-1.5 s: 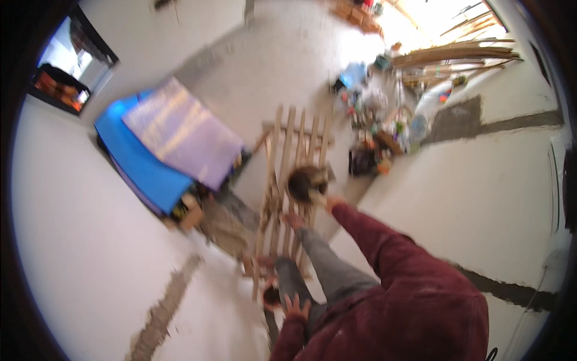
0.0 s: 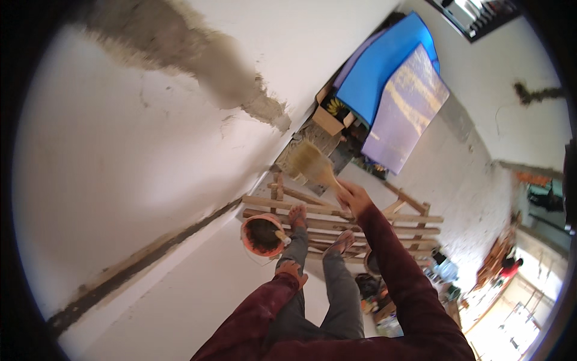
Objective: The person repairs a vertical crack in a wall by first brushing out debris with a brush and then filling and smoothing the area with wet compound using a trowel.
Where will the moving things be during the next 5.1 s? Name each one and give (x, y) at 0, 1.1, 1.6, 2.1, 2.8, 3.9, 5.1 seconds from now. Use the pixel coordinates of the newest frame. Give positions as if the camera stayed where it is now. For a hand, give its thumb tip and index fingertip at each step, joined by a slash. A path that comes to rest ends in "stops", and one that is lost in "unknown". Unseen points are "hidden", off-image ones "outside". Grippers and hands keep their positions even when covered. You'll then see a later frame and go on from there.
wooden-handled paintbrush: (323, 173) (207, 69) hidden (328, 157) (376, 245) (392, 64) hidden
left hand: (306, 276)/(298, 267) (322, 271)/(313, 267) (320, 267)/(313, 265) (307, 276)/(300, 273) (289, 277)/(289, 268) (55, 244)/(38, 234) unknown
right hand: (338, 188)/(330, 182) (229, 60)/(234, 69) unknown

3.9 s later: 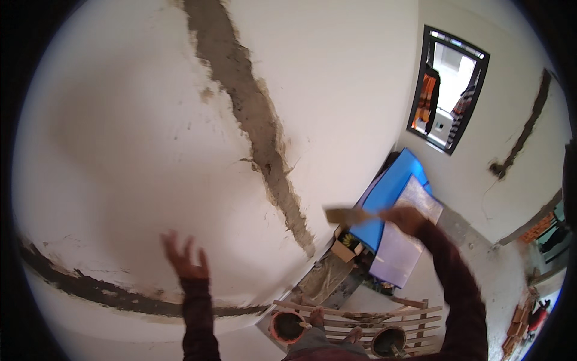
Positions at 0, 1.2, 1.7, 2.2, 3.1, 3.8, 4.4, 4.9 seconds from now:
wooden-handled paintbrush: (355, 216) outside outside outside (270, 1) (294, 74) (251, 20) (316, 223)
left hand: (200, 250)/(190, 238) (136, 230)/(119, 219) (140, 227)/(123, 214) (140, 230)/(124, 215) (140, 233)/(123, 218) (140, 234)/(122, 219) (144, 229)/(123, 216) (211, 170)/(201, 132)
right hand: (387, 220)/(378, 216) outside outside outside (292, 14)/outside (294, 92)/(290, 76) (285, 62)/(268, 37) (329, 247)/(329, 229)

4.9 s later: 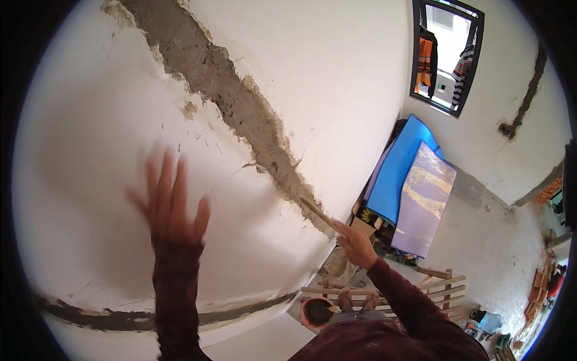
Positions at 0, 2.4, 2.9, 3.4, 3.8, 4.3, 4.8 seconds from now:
wooden-handled paintbrush: (323, 216) (405, 310) (405, 310) hidden hidden hidden hidden
metal trowel with wooden handle: (330, 309) (318, 319) (321, 318) (322, 317) (297, 227) (205, 10) (215, 26)
right hand: (340, 240)/(337, 222) (321, 324)/(320, 321) (319, 325)/(318, 325) (329, 307)/(330, 305) (320, 255)/(320, 242) (256, 39)/(265, 34) (261, 58)/(257, 52)

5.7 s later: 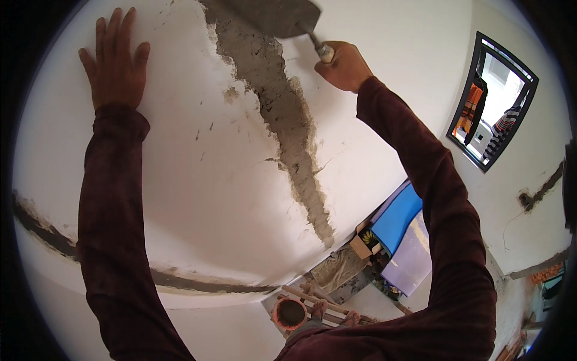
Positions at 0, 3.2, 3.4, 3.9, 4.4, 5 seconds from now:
metal trowel with wooden handle: (290, 20) (323, 40) (310, 113) (287, 4) outside outside
right hand: (323, 66)/(325, 62) (332, 77)/(339, 73) (343, 128)/(342, 122) (332, 41)/(332, 34) (325, 17)/(336, 20) (335, 16)/(340, 12)

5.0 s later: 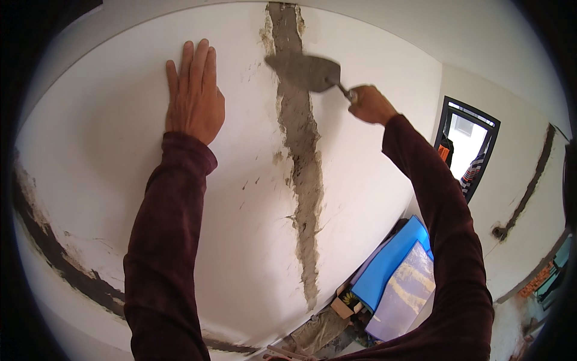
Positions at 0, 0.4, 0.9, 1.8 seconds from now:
metal trowel with wooden handle: (317, 75) (313, 33) (325, 45) (312, 101)
right hand: (354, 106)/(356, 102) (349, 72)/(349, 68) (350, 87)/(351, 84) (346, 134)/(342, 128)

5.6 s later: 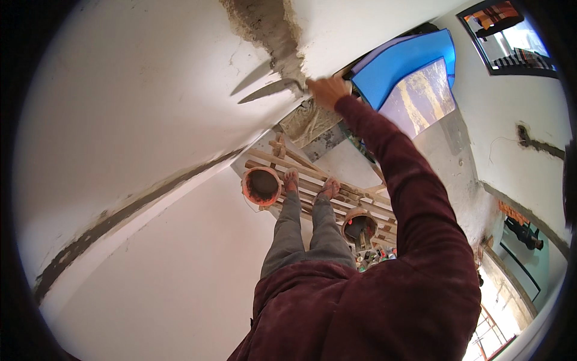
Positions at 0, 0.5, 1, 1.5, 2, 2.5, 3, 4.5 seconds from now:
metal trowel with wooden handle: (281, 87) outside (179, 31) outside hidden hidden hidden hidden
right hand: (316, 92)/(313, 87) (231, 58)/(222, 75) (188, 79)/(174, 98) (207, 7)/(178, 36) unknown

